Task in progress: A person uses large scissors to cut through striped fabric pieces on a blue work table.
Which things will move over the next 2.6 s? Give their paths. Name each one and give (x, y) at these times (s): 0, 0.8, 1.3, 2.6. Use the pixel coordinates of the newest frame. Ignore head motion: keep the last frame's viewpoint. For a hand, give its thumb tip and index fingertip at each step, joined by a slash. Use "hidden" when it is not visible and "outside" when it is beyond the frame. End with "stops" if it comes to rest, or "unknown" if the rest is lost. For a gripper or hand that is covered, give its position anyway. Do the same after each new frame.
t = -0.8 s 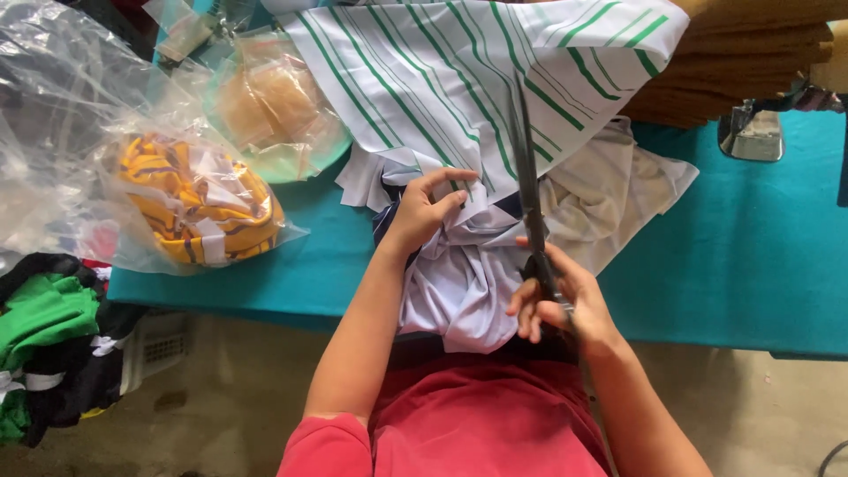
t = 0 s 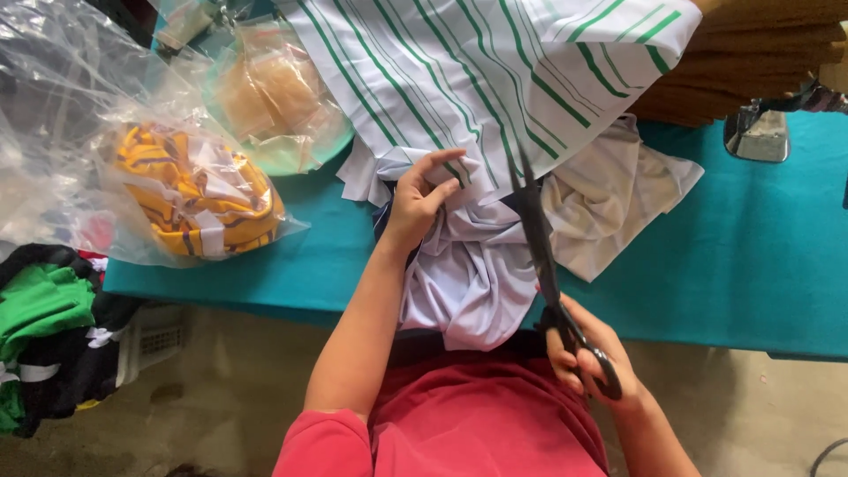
large black scissors: (545, 265) (513, 295) (505, 291) (484, 314)
white fabric with green stripes: (484, 77) (484, 81) (479, 82) (477, 101)
left hand: (453, 182)/(463, 155) (468, 197)/(473, 172) (458, 188)/(468, 168) (440, 235)/(432, 202)
right hand: (583, 354)/(541, 289) (548, 368)/(514, 313) (538, 363)/(506, 306) (515, 384)/(483, 324)

